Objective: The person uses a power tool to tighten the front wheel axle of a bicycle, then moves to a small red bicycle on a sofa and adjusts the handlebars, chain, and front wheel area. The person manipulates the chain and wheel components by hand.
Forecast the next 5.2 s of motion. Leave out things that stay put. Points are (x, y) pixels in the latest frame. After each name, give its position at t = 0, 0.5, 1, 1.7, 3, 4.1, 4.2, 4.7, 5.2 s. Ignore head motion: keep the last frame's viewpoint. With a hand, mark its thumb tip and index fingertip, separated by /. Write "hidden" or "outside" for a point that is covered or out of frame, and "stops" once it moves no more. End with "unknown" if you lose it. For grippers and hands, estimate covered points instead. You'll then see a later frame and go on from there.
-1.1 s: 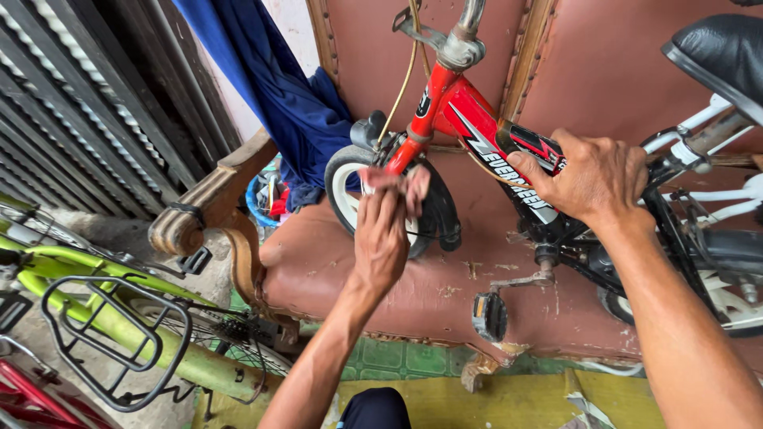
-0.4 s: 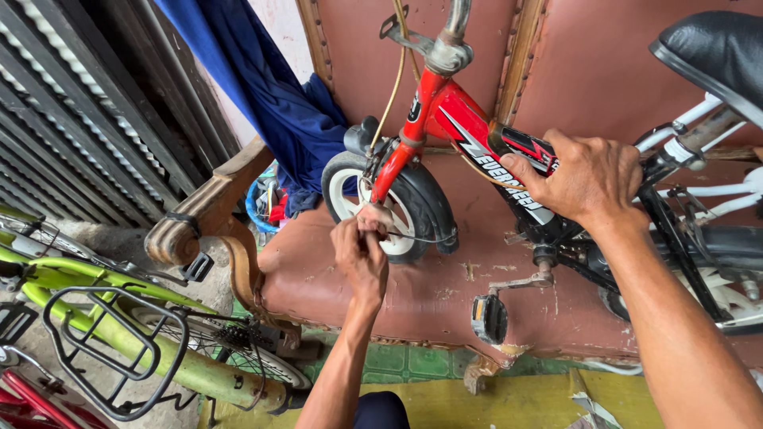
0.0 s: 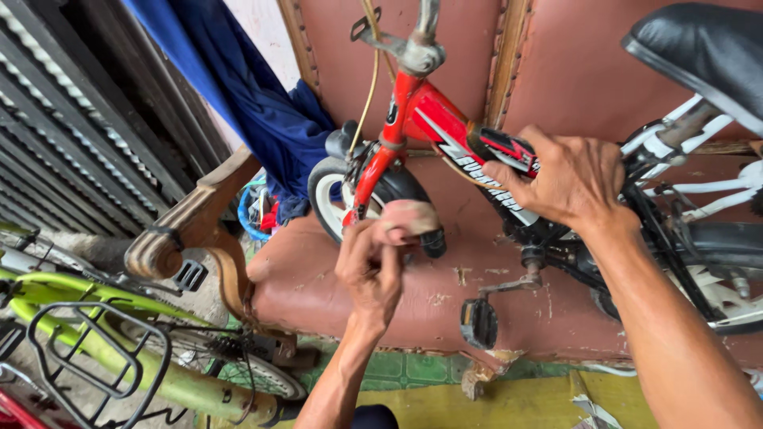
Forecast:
small red children's bicycle: (486, 173) (488, 172) (477, 174) (506, 199) (447, 311) outside outside outside outside
small pink rag: (405, 222) (511, 140) (503, 158) (432, 149) (457, 304) (343, 328) (338, 345) (425, 330) (505, 414)
left hand: (390, 232)/(385, 219) (503, 131)/(487, 125) (427, 51)/(400, 27) (413, 153)/(399, 149) (294, 334)/(333, 351) outside outside outside outside
right hand: (485, 170)/(516, 141) (503, 154)/(512, 118) (497, 171)/(512, 164) (440, 164)/(430, 156) (478, 316)/(450, 305) (370, 326)/(341, 323) (378, 323)/(345, 321) (430, 338)/(415, 351) outside/(498, 412)

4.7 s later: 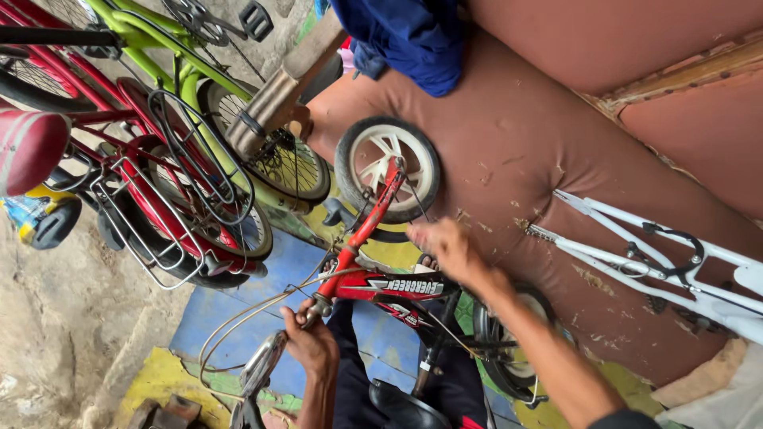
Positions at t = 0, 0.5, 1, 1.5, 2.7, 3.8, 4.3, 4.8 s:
small red children's bicycle: (411, 290) (403, 289) (400, 288) (402, 291) (400, 291) (408, 290) (393, 292) (405, 289)
small pink rag: (418, 234) (431, 289) (469, 325) (504, 359) (470, 314) (437, 294) (370, 223) (435, 177)
left hand: (280, 313)/(298, 320) (275, 311)/(294, 317) (265, 303)/(284, 311) (268, 300)/(287, 308) (269, 299)/(291, 302) (403, 277)/(397, 263) (358, 227)/(345, 220) (386, 234)/(362, 222)
right hand: (417, 241)/(404, 241) (436, 304)/(428, 288) (436, 328)/(428, 320) (504, 360)/(499, 342) (474, 319)/(477, 317) (447, 283)/(450, 277) (381, 230)/(368, 222) (442, 162)/(439, 172)

